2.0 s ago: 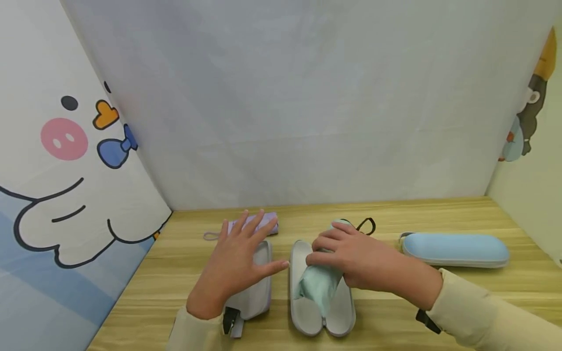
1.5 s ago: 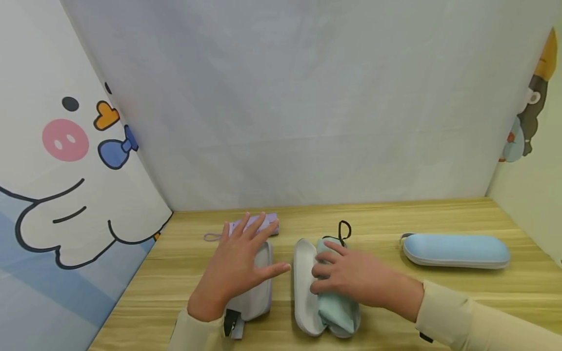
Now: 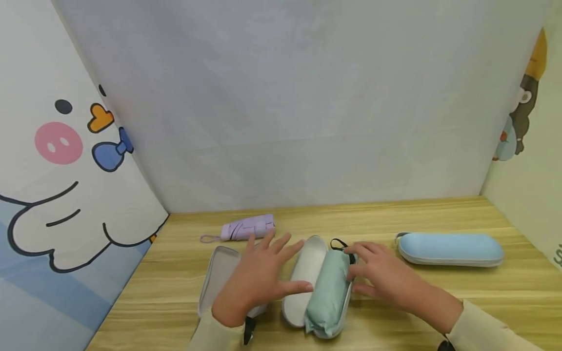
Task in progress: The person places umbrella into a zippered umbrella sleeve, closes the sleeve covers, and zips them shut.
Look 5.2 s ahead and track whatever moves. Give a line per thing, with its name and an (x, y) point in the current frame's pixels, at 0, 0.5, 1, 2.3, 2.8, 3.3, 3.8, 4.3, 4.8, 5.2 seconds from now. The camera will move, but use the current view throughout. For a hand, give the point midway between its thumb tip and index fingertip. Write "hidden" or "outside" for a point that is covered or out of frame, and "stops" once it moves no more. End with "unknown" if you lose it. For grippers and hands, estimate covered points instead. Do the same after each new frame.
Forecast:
mint green zippered case: (317, 287) (327, 287) (328, 292) (332, 292) (329, 293) (326, 293) (325, 291) (338, 274) (339, 262) (340, 259)
left hand: (303, 259) (312, 269) (310, 281) (324, 287) (329, 291) (329, 290) (329, 288) (338, 270) (339, 260) (340, 255)
right hand: (342, 280) (336, 304) (335, 268) (344, 287) (351, 288) (365, 302) (358, 304) (359, 279) (357, 269) (353, 257)

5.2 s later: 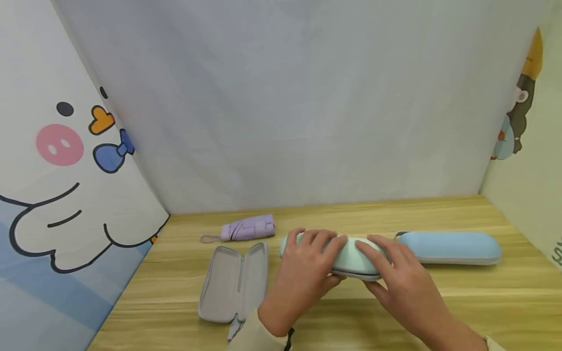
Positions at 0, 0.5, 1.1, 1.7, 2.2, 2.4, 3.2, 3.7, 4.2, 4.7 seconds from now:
mint green zippered case: (338, 257) (359, 243) (351, 259) (337, 251) (327, 241) (322, 241) (316, 241) (315, 233) (342, 249) (331, 239)
left hand: (338, 255) (306, 237) (342, 254) (336, 244) (334, 239) (331, 238) (329, 236) (323, 232) (334, 244) (315, 247)
right hand: (351, 256) (376, 246) (358, 252) (367, 240) (330, 250) (332, 245) (347, 247) (362, 232) (349, 236) (361, 237)

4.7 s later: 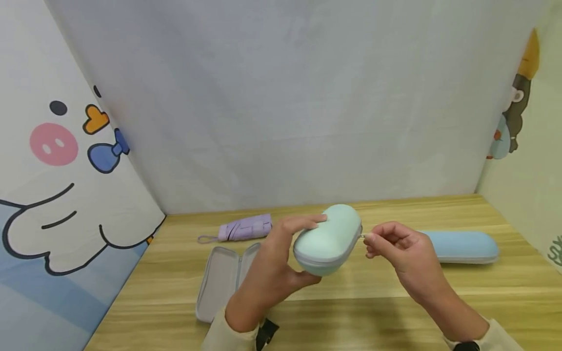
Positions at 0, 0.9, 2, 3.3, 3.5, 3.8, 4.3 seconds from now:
mint green zippered case: (329, 239) (340, 235) (334, 224) (322, 224) (324, 226) (317, 231) (327, 236)
left hand: (314, 247) (310, 237) (324, 226) (313, 223) (312, 225) (311, 225) (330, 232)
right hand: (359, 236) (359, 232) (333, 233) (365, 220) (369, 222) (357, 233) (350, 238)

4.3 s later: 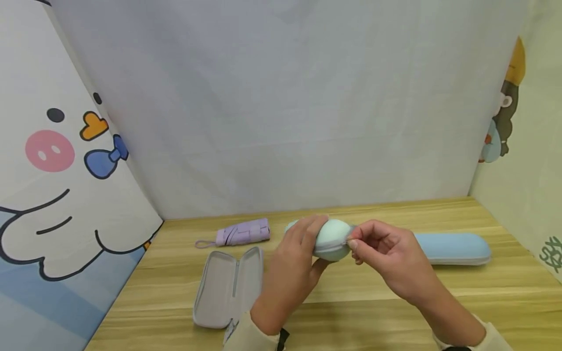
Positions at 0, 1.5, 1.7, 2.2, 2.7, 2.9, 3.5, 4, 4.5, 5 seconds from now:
mint green zippered case: (321, 239) (315, 235) (315, 233) (312, 231) (329, 233) (334, 242) (329, 240) (328, 249) stops
left hand: (324, 235) (323, 244) (322, 242) (320, 240) (340, 252) (348, 263) (318, 256) (250, 248) (245, 248) (247, 225)
right hand: (342, 240) (344, 233) (350, 226) (347, 223) (334, 217) (327, 226) (312, 234) (313, 245) (280, 230) (277, 230)

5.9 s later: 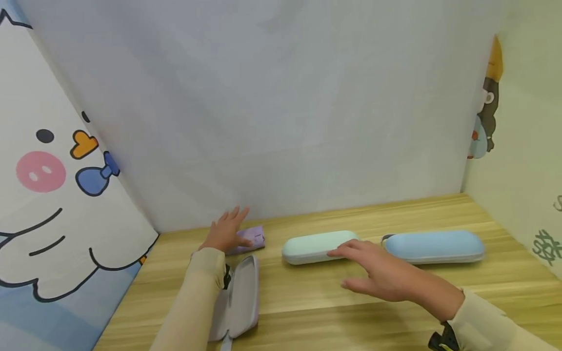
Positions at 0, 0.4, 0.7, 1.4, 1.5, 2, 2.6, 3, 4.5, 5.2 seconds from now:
purple folded umbrella: (241, 241) (240, 241) (240, 241) (227, 230) (226, 233) (228, 264) (237, 282) (244, 292) (248, 293) (241, 306)
left hand: (248, 223) (247, 235) (247, 237) (234, 224) (231, 225) (236, 235) (241, 253) (243, 259) (220, 258) (239, 261)
right hand: (326, 263) (333, 264) (334, 266) (342, 272) (342, 272) (343, 275) (342, 278) (341, 279) (333, 283) (259, 302)

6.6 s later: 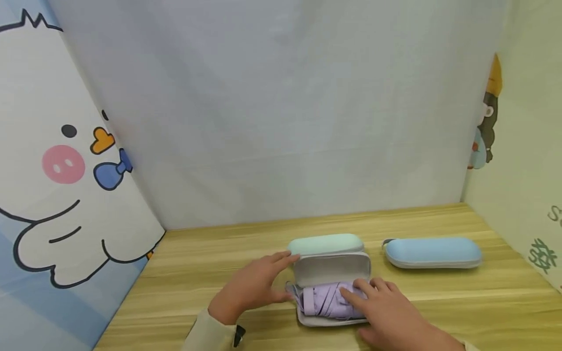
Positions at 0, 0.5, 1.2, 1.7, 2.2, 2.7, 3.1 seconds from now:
purple zippered case with grey lining: (333, 290) (333, 290) (337, 290) (338, 291) (339, 294) (339, 300) (339, 305)
left hand: (292, 271) (303, 282) (292, 267) (298, 264) (308, 270) (320, 292) (319, 304)
right hand: (339, 304) (331, 303) (349, 260) (349, 265) (349, 268) (351, 291) (352, 310)

